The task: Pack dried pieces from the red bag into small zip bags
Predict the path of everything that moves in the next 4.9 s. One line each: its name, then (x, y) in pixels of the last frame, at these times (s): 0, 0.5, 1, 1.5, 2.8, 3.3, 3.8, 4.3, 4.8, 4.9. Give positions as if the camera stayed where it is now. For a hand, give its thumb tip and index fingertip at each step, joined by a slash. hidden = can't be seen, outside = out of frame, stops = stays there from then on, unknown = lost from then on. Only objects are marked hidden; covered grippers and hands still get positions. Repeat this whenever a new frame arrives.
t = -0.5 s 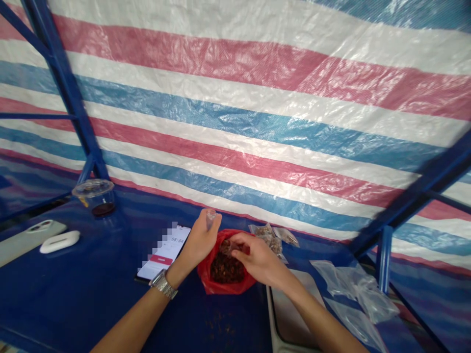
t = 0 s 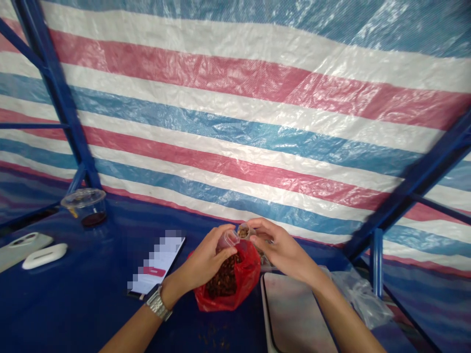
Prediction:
small clear plastic cup: (246, 232) (244, 226) (230, 272) (220, 271) (230, 260) (243, 270) (240, 262) (243, 268) stops
small clear zip bag: (228, 240) (229, 237) (212, 236) (202, 233) (193, 216) (211, 245) (207, 234) (197, 223) (200, 241) (202, 240)
left hand: (233, 247)/(235, 228) (236, 243)/(236, 226) (223, 235)/(222, 239) (210, 225)/(211, 227) (202, 211)/(202, 205) (221, 226)/(223, 235) (217, 226)/(214, 235) (202, 231)/(201, 219) (194, 248)/(205, 240) (195, 249)/(206, 243)
right hand: (249, 237)/(242, 229) (251, 230)/(240, 219) (238, 280)/(225, 273) (220, 283)/(217, 275) (232, 262)/(223, 256) (245, 275)/(235, 269) (249, 267)/(232, 257) (246, 274)/(239, 270) stops

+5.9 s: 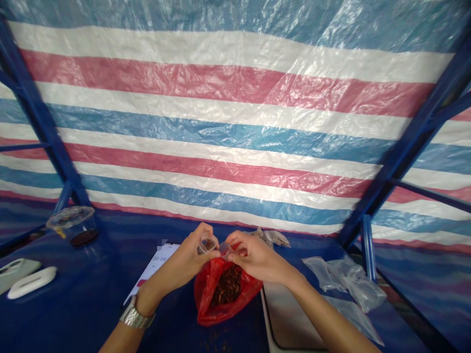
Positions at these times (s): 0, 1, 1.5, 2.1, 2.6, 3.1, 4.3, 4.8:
small clear plastic cup: (227, 249) (234, 241) (233, 264) (233, 254) (234, 242) (221, 240) hidden (222, 270)
small clear zip bag: (208, 244) (225, 251) (207, 237) (198, 246) (210, 240) (220, 248) (208, 244) (200, 243)
left hand: (220, 247)/(213, 237) (240, 257)/(233, 242) (217, 234)/(208, 228) (201, 230)/(194, 233) (219, 236)/(211, 228) (233, 251)/(225, 234) (217, 240)/(211, 236) (207, 231)/(200, 228)
right hand: (229, 256)/(223, 250) (240, 246)/(221, 244) (242, 270)/(231, 269) (217, 288)/(210, 279) (236, 251)/(227, 242) (237, 243)/(213, 228) (228, 268)/(224, 262) (227, 278)/(221, 270)

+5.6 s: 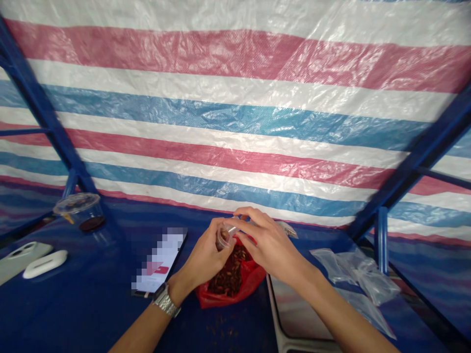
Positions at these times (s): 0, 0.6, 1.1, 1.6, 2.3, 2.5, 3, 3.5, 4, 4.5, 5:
small clear plastic cup: (231, 228) (230, 269) stops
small clear zip bag: (224, 238) (208, 230) (256, 254) (315, 293) (315, 293) (315, 293) (315, 290) (308, 285) (258, 252) (244, 251) (247, 248)
left hand: (234, 238)/(231, 227) (221, 226)/(210, 215) (257, 270)/(250, 227) (249, 262)/(251, 245) (255, 254)/(267, 250) (238, 245)/(247, 237) (237, 247)/(248, 242) (227, 234)/(236, 229) (216, 226)/(223, 221) stops
right hand: (242, 234)/(221, 223) (231, 251)/(229, 239) (273, 256)/(274, 259) (311, 271)/(297, 255) (314, 236)/(307, 238) (311, 240)/(305, 244) (306, 255)/(299, 257) (300, 282)/(295, 259) (257, 256)/(244, 234) (248, 252)/(232, 233) (251, 251)/(235, 231)

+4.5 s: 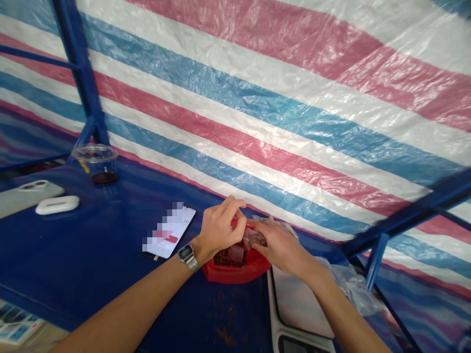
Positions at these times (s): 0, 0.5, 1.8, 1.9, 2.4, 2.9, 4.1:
small clear zip bag: (255, 238) (257, 236) (307, 282) (307, 282) (301, 279) (295, 267) (280, 256)
left hand: (236, 210)/(245, 207) (236, 210)/(245, 208) (245, 217)/(250, 214) (246, 218)/(250, 214) (244, 216)/(248, 214) (287, 270)/(285, 260) (276, 243)/(274, 250)
right hand: (256, 240)/(243, 220) (258, 240)/(247, 218) (324, 246)/(316, 243) (320, 251)/(313, 246) (294, 292)/(289, 261) (297, 262)/(300, 253) (300, 250)/(290, 252)

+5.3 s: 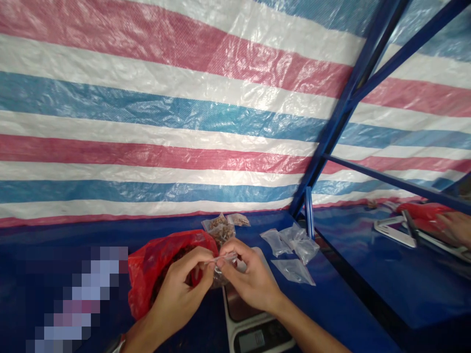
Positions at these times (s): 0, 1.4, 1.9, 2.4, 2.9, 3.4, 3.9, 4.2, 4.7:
small clear plastic cup: (181, 277) (181, 277) (181, 277) (181, 277) (194, 253) (196, 260) hidden hidden hidden
small clear zip bag: (223, 269) (240, 229) stops
small clear zip bag: (274, 241) (270, 228) (214, 273) (170, 228) (170, 234) (175, 251) (174, 242) (168, 240) (161, 238)
red plastic bag of dried pieces: (166, 268) (166, 268) (166, 268) (166, 268) (166, 268) (160, 297) (174, 281) stops
left hand: (214, 264)/(216, 273) (199, 276)/(211, 267) (221, 279)/(223, 250) (173, 234)/(177, 214) (168, 241)/(176, 230) (171, 260)/(177, 252) (177, 244)/(177, 239) (172, 243)/(171, 238) (169, 241)/(165, 234)
right hand: (216, 264)/(220, 268) (270, 220)/(264, 221) (227, 272)/(225, 275) (205, 260)/(199, 258) (199, 260)/(187, 263) (204, 257)/(196, 259) (201, 257)/(195, 257) (198, 267)/(190, 264) (187, 279)/(183, 273)

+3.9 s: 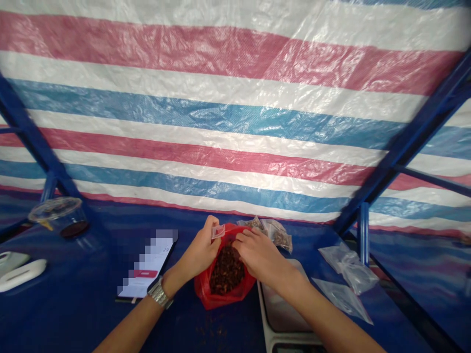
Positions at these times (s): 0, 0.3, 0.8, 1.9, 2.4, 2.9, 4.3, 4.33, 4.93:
small clear plastic cup: hidden hidden hidden (243, 247) (243, 235) (233, 227) (231, 273) (232, 271) (225, 262)
small clear zip bag: (218, 232) (213, 230) (207, 227) (217, 233) (229, 240) (226, 236) hidden hidden (194, 297)
left hand: (219, 235)/(220, 230) (214, 234)/(214, 228) (212, 231)/(209, 224) (222, 232)/(221, 221) (234, 243)/(236, 228) (240, 240)/(237, 226) (212, 284)/(224, 277) (214, 281)/(225, 278) (208, 286)/(209, 283)
right hand: (240, 252)/(233, 250) (237, 261)/(229, 256) (227, 269)/(224, 263) (248, 255)/(240, 251) (246, 242)/(239, 235) (244, 235)/(218, 232) (243, 278)/(232, 277) (243, 277)/(232, 276) (228, 269)/(221, 261)

